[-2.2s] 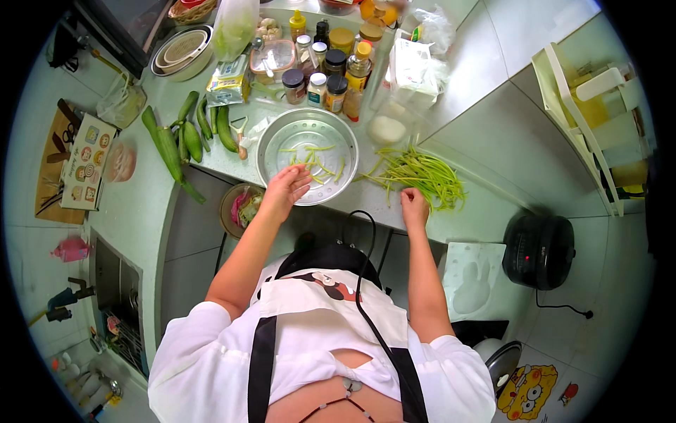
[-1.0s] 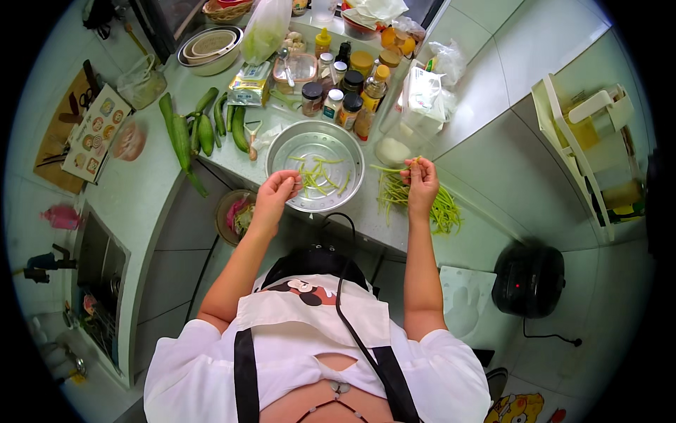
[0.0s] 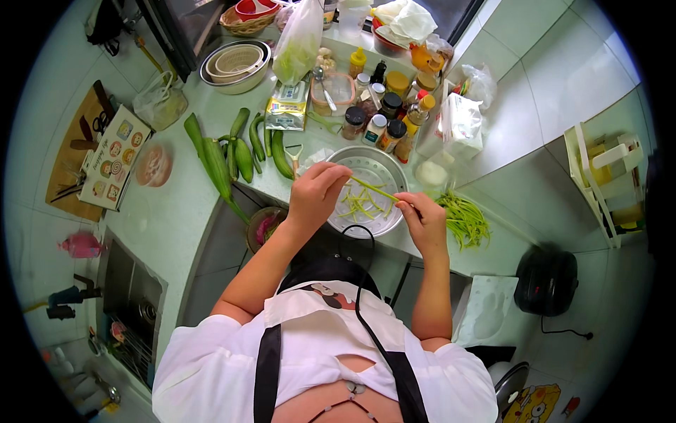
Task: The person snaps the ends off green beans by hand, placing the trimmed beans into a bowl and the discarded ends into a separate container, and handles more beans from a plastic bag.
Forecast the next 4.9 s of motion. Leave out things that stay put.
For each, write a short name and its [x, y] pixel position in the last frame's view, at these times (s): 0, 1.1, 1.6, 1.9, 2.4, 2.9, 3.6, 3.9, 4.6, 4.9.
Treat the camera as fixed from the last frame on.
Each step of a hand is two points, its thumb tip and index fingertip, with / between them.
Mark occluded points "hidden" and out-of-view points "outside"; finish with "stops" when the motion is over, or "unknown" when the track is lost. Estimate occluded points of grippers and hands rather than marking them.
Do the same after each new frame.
long green bean: [382, 192] [376, 210] [377, 207] [397, 201] [425, 194] [410, 197] [381, 204] [353, 213] [370, 199] [384, 194]
left hand: [343, 177]/[347, 172] [361, 199]/[366, 187] [362, 198]/[368, 185] [362, 212]/[369, 202] [266, 230]/[264, 223] [317, 221]/[317, 215] [354, 201]/[354, 195] [338, 182]/[346, 182] [354, 211]/[356, 210] [305, 223]/[304, 220]
right hand: [399, 203]/[400, 196] [383, 218]/[388, 214] [385, 215]/[388, 211] [402, 200]/[406, 197] [431, 193]/[425, 190] [413, 196]/[408, 195] [388, 210]/[390, 206] [359, 227]/[358, 220] [375, 205]/[376, 199] [383, 196]/[387, 185]

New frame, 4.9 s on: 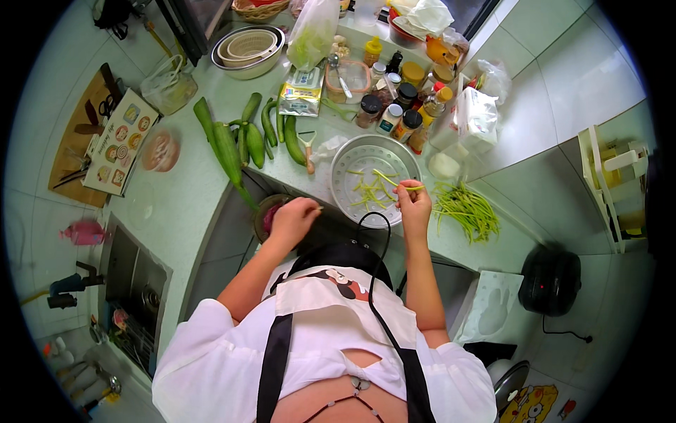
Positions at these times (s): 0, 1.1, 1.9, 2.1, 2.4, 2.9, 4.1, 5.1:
green bean: hidden [423, 206] [403, 201] [392, 205] [383, 203] [365, 202] [378, 207] [381, 194]
left hand: [317, 211]/[316, 208] [293, 202]/[292, 198] [364, 202]/[366, 190] [356, 186]/[360, 168] [361, 188]/[368, 175] [364, 187]/[369, 187] [369, 199]/[366, 196] [356, 189]/[364, 178]
right hand: [397, 186]/[402, 176] [422, 215]/[425, 218] [404, 205]/[404, 200] [397, 215]/[399, 211] [391, 217]/[394, 211] [370, 221]/[373, 216] [385, 218]/[390, 213] [396, 206]/[401, 199]

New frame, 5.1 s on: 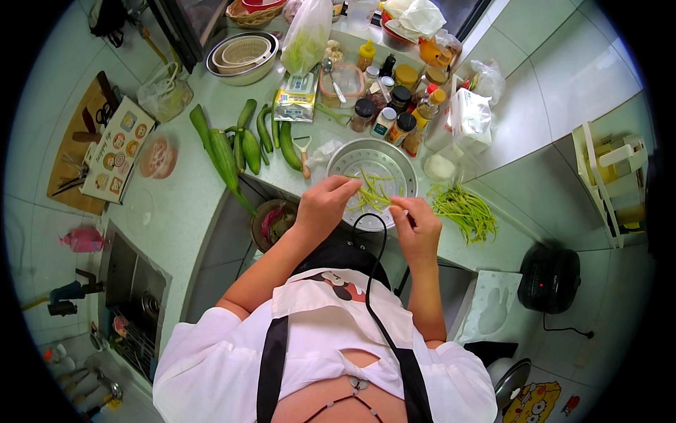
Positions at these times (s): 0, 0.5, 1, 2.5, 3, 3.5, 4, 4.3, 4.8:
left hand: [352, 192]/[359, 182] [365, 192]/[367, 173] [376, 199]/[377, 189] [353, 214]/[371, 199] [351, 200]/[355, 192] [354, 210]/[356, 204] [280, 216]/[279, 211] [261, 219]/[259, 215] [295, 209]/[294, 205]
right hand: [392, 208]/[396, 201] [386, 213]/[389, 211] [386, 215]/[391, 212] [388, 205]/[393, 202] [385, 211]/[388, 206] [382, 202]/[379, 198] [395, 199]/[397, 192] [411, 212]/[411, 206] [450, 207]/[456, 200]

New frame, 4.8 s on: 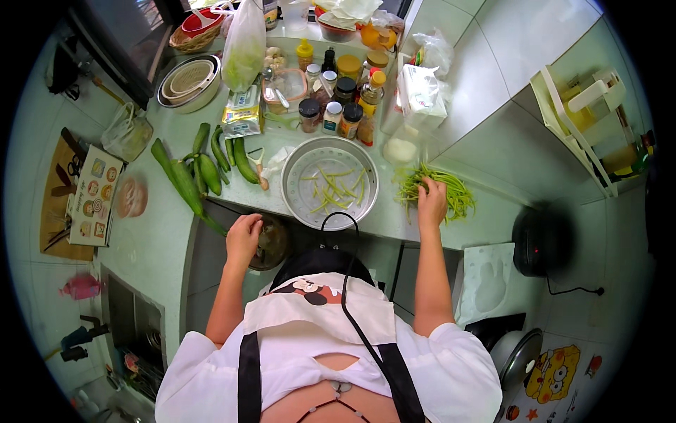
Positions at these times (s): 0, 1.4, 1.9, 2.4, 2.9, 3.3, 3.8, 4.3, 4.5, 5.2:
green bean: [423, 185] [353, 194] [350, 196] [332, 204] [322, 203] [320, 199] [327, 198] [343, 198] [380, 178] [384, 185]
left hand: [259, 222]/[258, 218] [316, 204]/[317, 195] [317, 210]/[314, 204] [318, 203]/[327, 192] [308, 193]/[312, 188] [316, 199]/[314, 184] [316, 199]/[316, 193] [323, 216]/[313, 216] [284, 220]/[278, 220] [264, 227]/[261, 223]
right hand: [420, 190]/[424, 181] [383, 189]/[374, 180] [350, 195]/[344, 187] [337, 216]/[343, 208] [334, 218]/[337, 213] [334, 214]/[337, 210] [336, 210]/[340, 205] [345, 198]/[349, 194] [375, 182]/[372, 180] [385, 186]/[380, 188]

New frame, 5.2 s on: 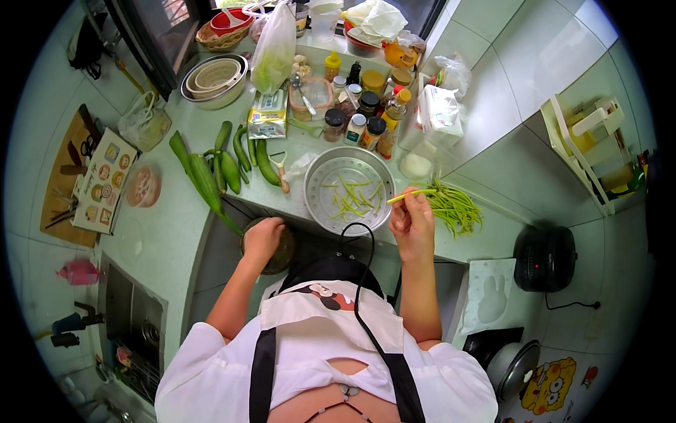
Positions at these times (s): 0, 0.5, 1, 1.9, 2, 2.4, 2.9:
green bean: [411, 194] [400, 208] [368, 203] [355, 199] [355, 199] [361, 204] [364, 209]
left hand: [283, 228]/[280, 224] [369, 216]/[370, 206] [350, 195]/[354, 186] [352, 199]/[349, 172] [353, 199]/[350, 173] [358, 199]/[356, 187] [358, 202]/[356, 201]
right hand: [412, 194]/[407, 196] [391, 210]/[391, 203] [380, 223]/[377, 219] [366, 219]/[368, 214] [366, 220]/[367, 214] [371, 220]/[372, 213] [374, 221]/[374, 214]

